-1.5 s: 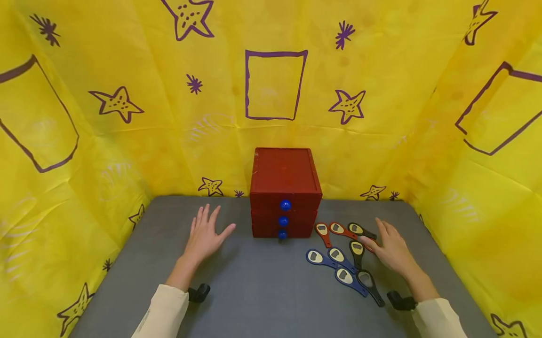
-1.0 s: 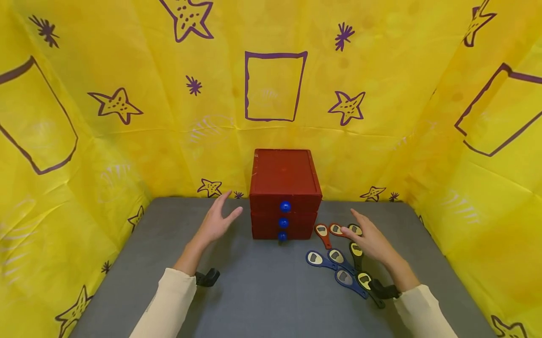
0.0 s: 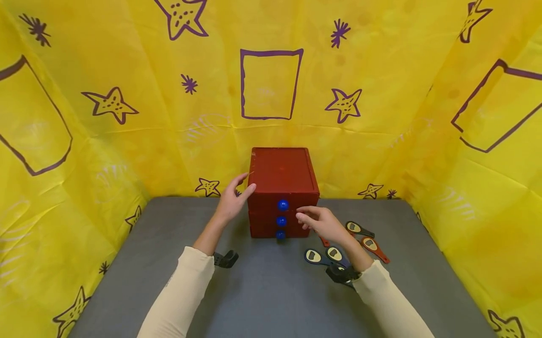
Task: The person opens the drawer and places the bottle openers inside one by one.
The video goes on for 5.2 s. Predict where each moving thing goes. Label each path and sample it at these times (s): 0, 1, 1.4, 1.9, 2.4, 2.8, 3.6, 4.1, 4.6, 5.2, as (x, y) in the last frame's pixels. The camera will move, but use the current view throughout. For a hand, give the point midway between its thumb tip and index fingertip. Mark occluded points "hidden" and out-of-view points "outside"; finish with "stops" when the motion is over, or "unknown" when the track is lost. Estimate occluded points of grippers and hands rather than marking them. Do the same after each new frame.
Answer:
red top drawer with blue knob: (283, 201) (283, 201) (283, 201) (283, 205) (284, 214) (284, 221) (284, 229) stops
right hand: (295, 216) (278, 210) (278, 209) (279, 217) (280, 233) (279, 246) (280, 259) (280, 262) (291, 265) (335, 258)

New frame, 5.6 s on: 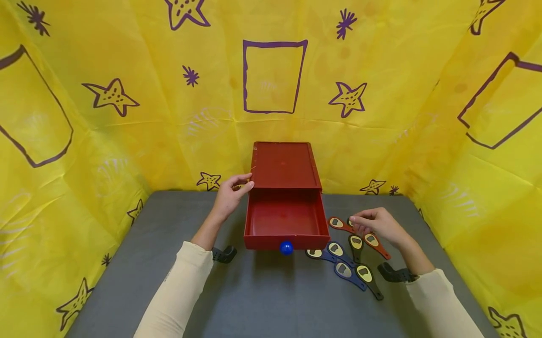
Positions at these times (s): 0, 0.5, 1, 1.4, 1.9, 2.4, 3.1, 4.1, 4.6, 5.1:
black bottle opener: (361, 225) (361, 225) (361, 225) (359, 224) (359, 224) (360, 222) (362, 214) (350, 174) (319, 176) (287, 197)
right hand: (350, 222) (353, 215) (366, 227) (368, 230) (367, 232) (368, 231) (368, 223) (358, 185) (329, 187) (297, 206)

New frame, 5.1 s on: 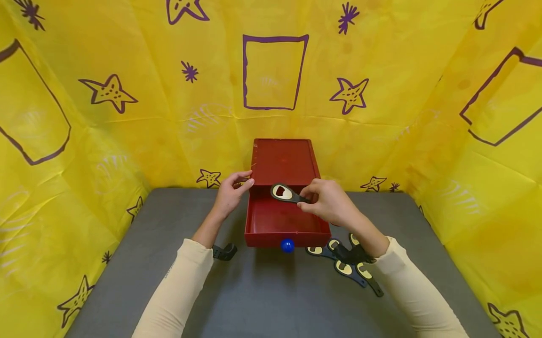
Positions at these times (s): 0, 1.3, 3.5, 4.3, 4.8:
black bottle opener: (288, 195) (269, 223) stops
right hand: (297, 205) (273, 229) (383, 251) stops

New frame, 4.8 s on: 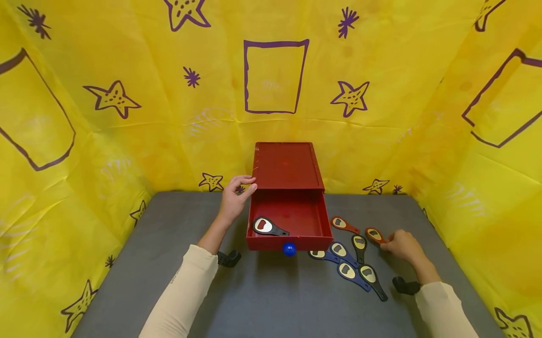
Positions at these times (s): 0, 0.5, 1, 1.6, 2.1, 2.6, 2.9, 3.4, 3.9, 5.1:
red bottle opener: (378, 238) (377, 222) (367, 199) (337, 184) (309, 186) (289, 202) (281, 208) (278, 215) stops
right hand: (386, 251) (382, 235) (373, 211) (344, 196) (317, 197) (296, 212) (287, 218) (283, 224) (305, 207) (361, 249)

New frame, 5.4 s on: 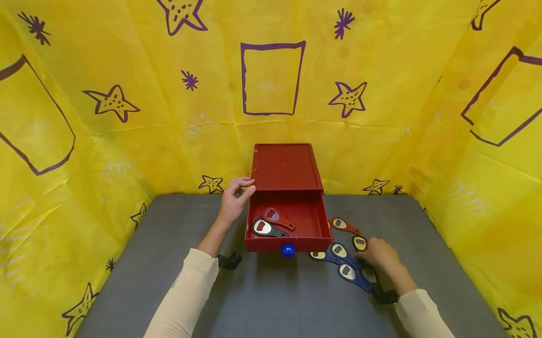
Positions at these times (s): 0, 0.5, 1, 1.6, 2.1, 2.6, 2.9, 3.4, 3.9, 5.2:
black bottle opener: (360, 246) (359, 246) (358, 246) (364, 244) (367, 234) (369, 219) (368, 215) (369, 208) (367, 199) (344, 175)
right hand: (361, 257) (363, 259) (367, 262) (373, 260) (377, 251) (375, 236) (376, 234) (375, 223) (373, 215) (351, 191)

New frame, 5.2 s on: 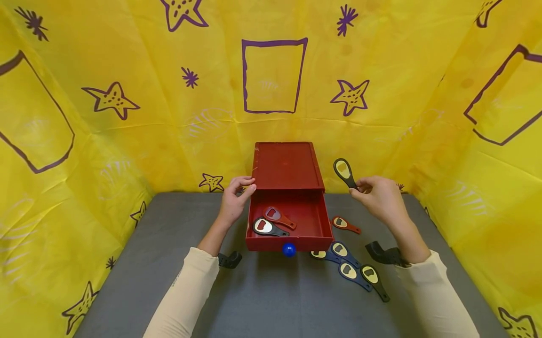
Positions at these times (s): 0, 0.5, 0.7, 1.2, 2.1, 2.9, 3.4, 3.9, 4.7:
black bottle opener: (346, 175) (336, 171) (327, 174) (308, 182) (290, 205) (295, 203) stops
right hand: (353, 191) (343, 187) (336, 192) (316, 199) (301, 219) (302, 216) (296, 215) (301, 214) (298, 250)

